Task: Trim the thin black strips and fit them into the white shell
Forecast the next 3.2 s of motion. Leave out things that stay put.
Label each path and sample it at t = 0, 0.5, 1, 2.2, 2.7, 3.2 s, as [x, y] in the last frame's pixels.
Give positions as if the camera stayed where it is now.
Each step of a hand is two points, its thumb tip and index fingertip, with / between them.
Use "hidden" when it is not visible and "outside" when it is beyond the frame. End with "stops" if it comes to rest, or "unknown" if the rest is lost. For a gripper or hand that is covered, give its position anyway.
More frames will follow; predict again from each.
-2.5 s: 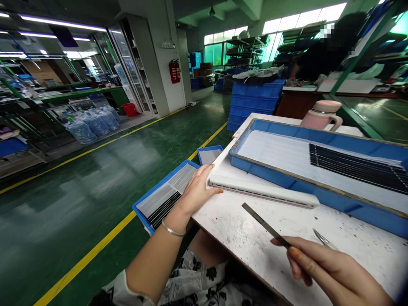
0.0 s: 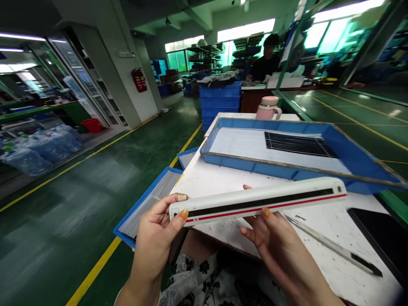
white train shell with red stripe: [258, 201] [262, 208] [269, 208] [247, 212] [253, 217] [229, 205]
thin black strip: [260, 202] [263, 210] [268, 208] [250, 214] [254, 218] [231, 206]
left hand: [190, 207]/[187, 196] [200, 210]/[194, 200] [196, 204]/[201, 202] unknown

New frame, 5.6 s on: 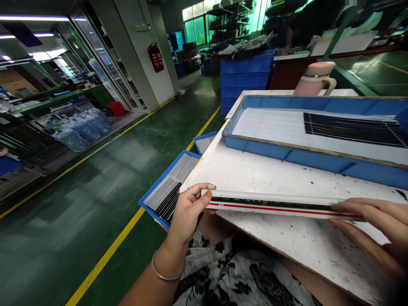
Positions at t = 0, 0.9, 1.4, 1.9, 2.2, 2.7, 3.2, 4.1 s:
white train shell with red stripe: [280, 205] [261, 203] [251, 205] [276, 204] [301, 196] [314, 206] [310, 210] [303, 208]
thin black strip: [280, 205] [263, 203] [252, 206] [276, 205] [301, 197] [314, 205] [310, 209] [303, 207]
left hand: [214, 190]/[214, 188] [205, 186]/[204, 182] [204, 186]/[202, 181] [215, 187]/[211, 184] [225, 191]/[224, 189] [236, 195]/[240, 197] [240, 199]/[242, 199] [242, 205]/[245, 204]

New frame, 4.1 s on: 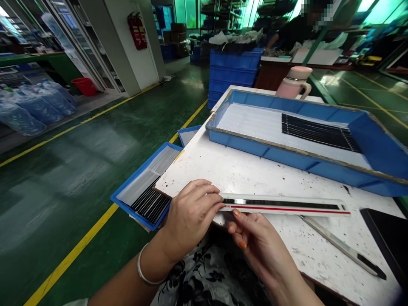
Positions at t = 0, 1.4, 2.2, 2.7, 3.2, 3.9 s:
white train shell with red stripe: [277, 205] [263, 204] [256, 209] [264, 211] [267, 215] [270, 221]
thin black strip: [277, 203] [275, 180] [279, 210] [281, 214] [287, 219] [290, 227]
left hand: [220, 201]/[224, 201] [214, 191]/[217, 196] [198, 205]/[209, 201] [211, 212]/[212, 200] [218, 212]/[212, 201] [219, 212]/[211, 205]
right hand: [231, 207]/[234, 227] [250, 203]/[242, 191] [241, 202]/[241, 207] [248, 205]/[245, 211] [251, 209]/[251, 215] [251, 214]/[252, 221]

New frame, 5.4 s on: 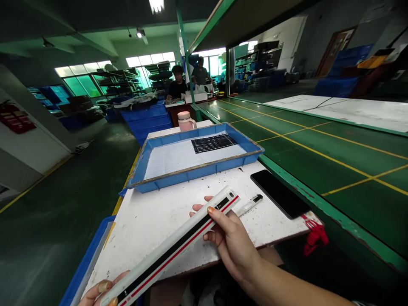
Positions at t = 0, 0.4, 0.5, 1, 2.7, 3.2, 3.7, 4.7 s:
white train shell with red stripe: [175, 247] [177, 245] [176, 244] [180, 237] [188, 224] [189, 224] [203, 221] [194, 227]
thin black strip: [177, 248] [179, 246] [178, 246] [181, 239] [190, 224] [192, 225] [204, 222] [195, 227]

